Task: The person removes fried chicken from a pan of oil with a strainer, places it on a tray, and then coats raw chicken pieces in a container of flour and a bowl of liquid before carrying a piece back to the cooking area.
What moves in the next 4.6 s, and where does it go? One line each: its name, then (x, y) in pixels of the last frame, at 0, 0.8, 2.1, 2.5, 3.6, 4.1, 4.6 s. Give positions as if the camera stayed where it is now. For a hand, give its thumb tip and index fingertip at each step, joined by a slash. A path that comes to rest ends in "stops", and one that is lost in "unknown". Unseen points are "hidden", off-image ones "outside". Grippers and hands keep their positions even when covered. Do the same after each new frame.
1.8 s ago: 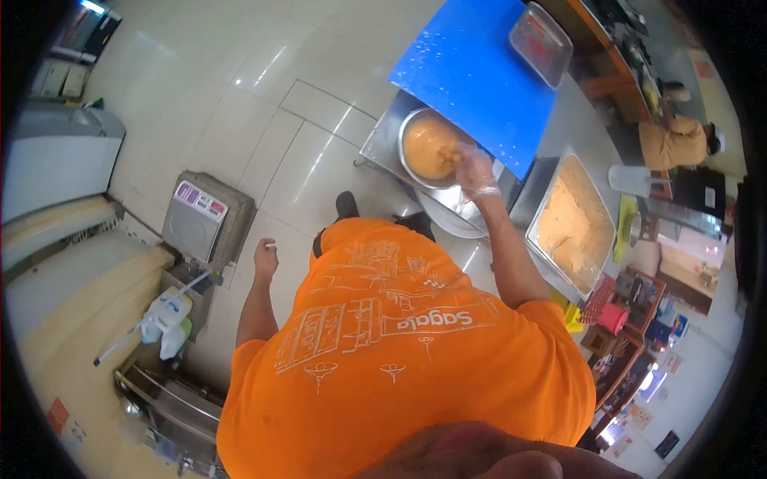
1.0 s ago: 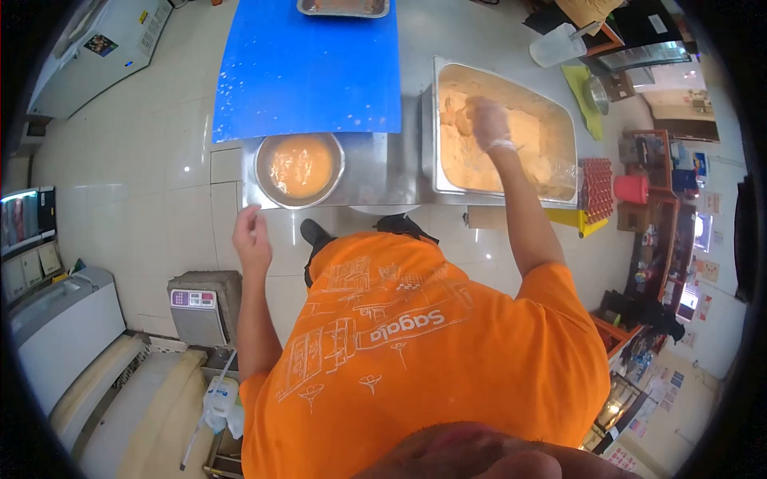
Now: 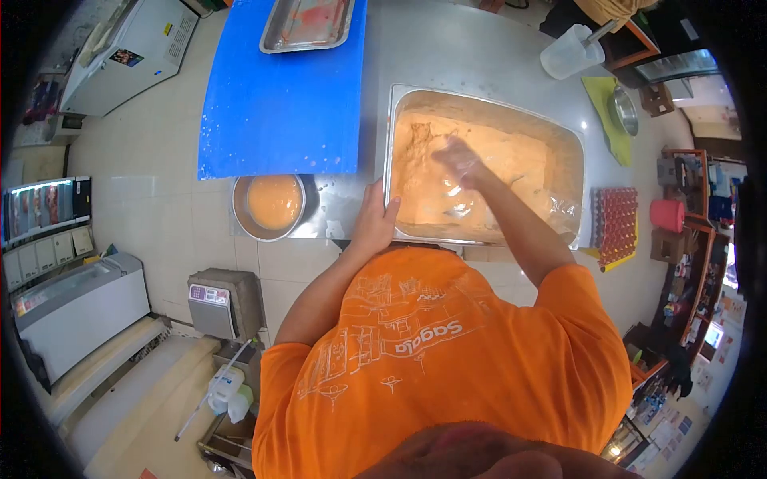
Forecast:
bunch of raw chicken pieces: (418, 144) (412, 198) (416, 184) (417, 188) (411, 186) (412, 198) (413, 162)
right hand: (430, 153)/(430, 148) (406, 207)/(402, 185) (400, 195)/(404, 175) (419, 201)/(413, 186) (406, 204)/(412, 209) (404, 215)/(408, 214) (404, 190)/(407, 182)

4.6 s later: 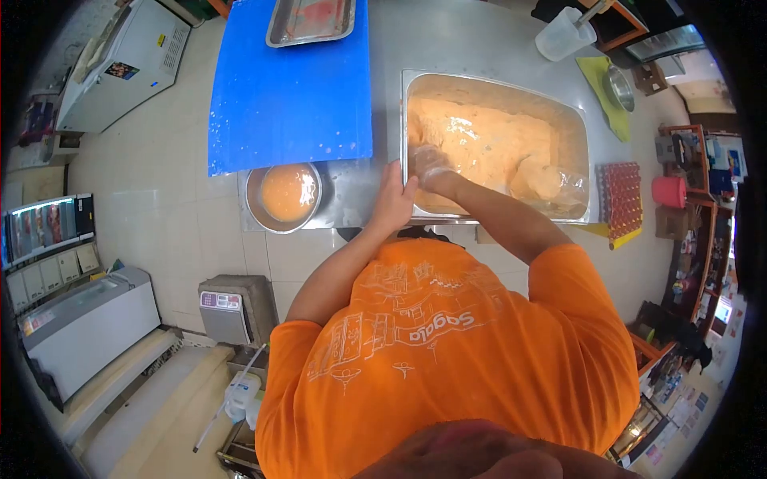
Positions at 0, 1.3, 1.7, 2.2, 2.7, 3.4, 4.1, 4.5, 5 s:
bunch of raw chicken pieces: (422, 146) (434, 124) (426, 179) (426, 181) (428, 186) (434, 147) (428, 189) (453, 137) (453, 138)
right hand: (416, 173)/(418, 166) (439, 142)/(442, 139) (420, 191)/(420, 188) (415, 197)/(420, 194) (414, 201)/(419, 196) (437, 156)/(441, 152) (426, 195)/(421, 185) (470, 151)/(466, 144) (474, 150)/(471, 147)

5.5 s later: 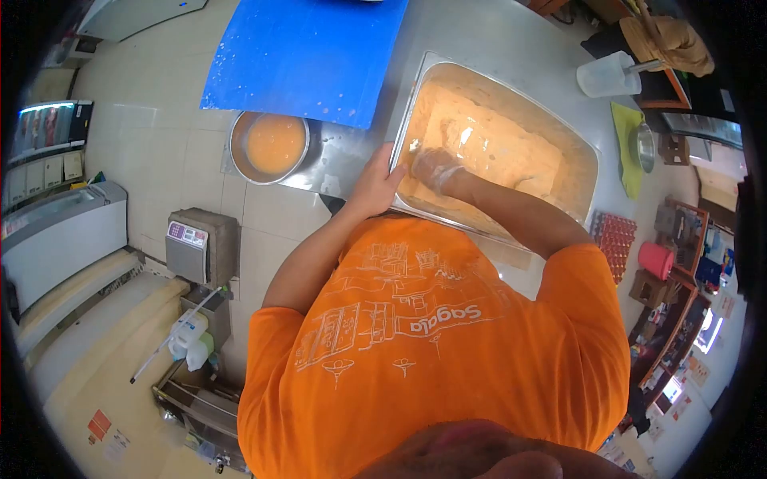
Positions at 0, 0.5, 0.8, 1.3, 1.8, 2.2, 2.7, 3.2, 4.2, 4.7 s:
bunch of raw chicken pieces: (419, 159) (465, 135) (478, 146) (564, 173) (526, 141) (477, 141) (464, 138) (470, 122) (484, 140) (480, 139)
right hand: (429, 172)/(425, 166) (481, 142)/(481, 136) (492, 142)/(494, 142) (578, 159)/(579, 158) (550, 144)/(551, 152) (491, 158)/(490, 155) (458, 145)/(456, 141) (474, 124)/(466, 113) (500, 131)/(497, 124) (493, 140)/(491, 132)

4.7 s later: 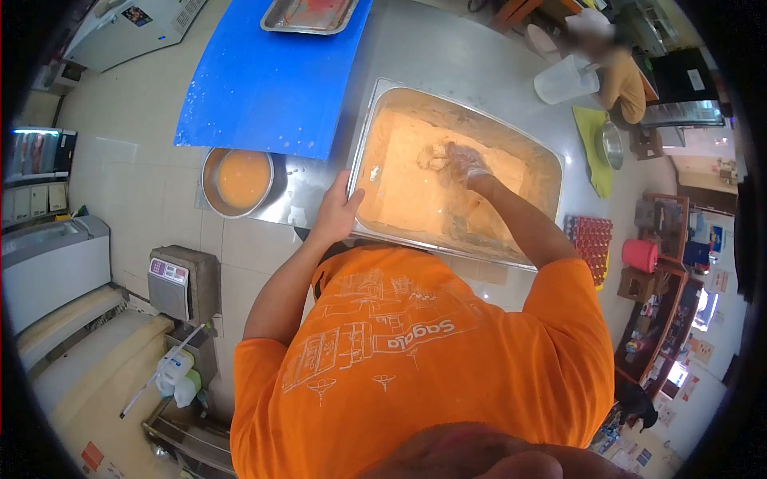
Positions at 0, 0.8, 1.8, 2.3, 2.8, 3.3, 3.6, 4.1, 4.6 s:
bunch of raw chicken pieces: (437, 159) (390, 139) (388, 146) (408, 151) (440, 170) (168, 86) (131, 47) outside outside
left hand: (360, 191)/(356, 175) (362, 191)/(357, 175) (283, 272)/(275, 260) (259, 332)/(255, 327) (200, 325)/(197, 319) (157, 263)/(156, 260) (139, 259)/(139, 257) (137, 50)/(139, 46) (173, 42)/(174, 42)
right hand: (450, 159)/(448, 151) (401, 148)/(401, 140) (388, 162)/(383, 152) (406, 150)/(404, 142) (452, 163)/(440, 159) (177, 87)/(170, 79) (139, 36)/(133, 37) outside outside

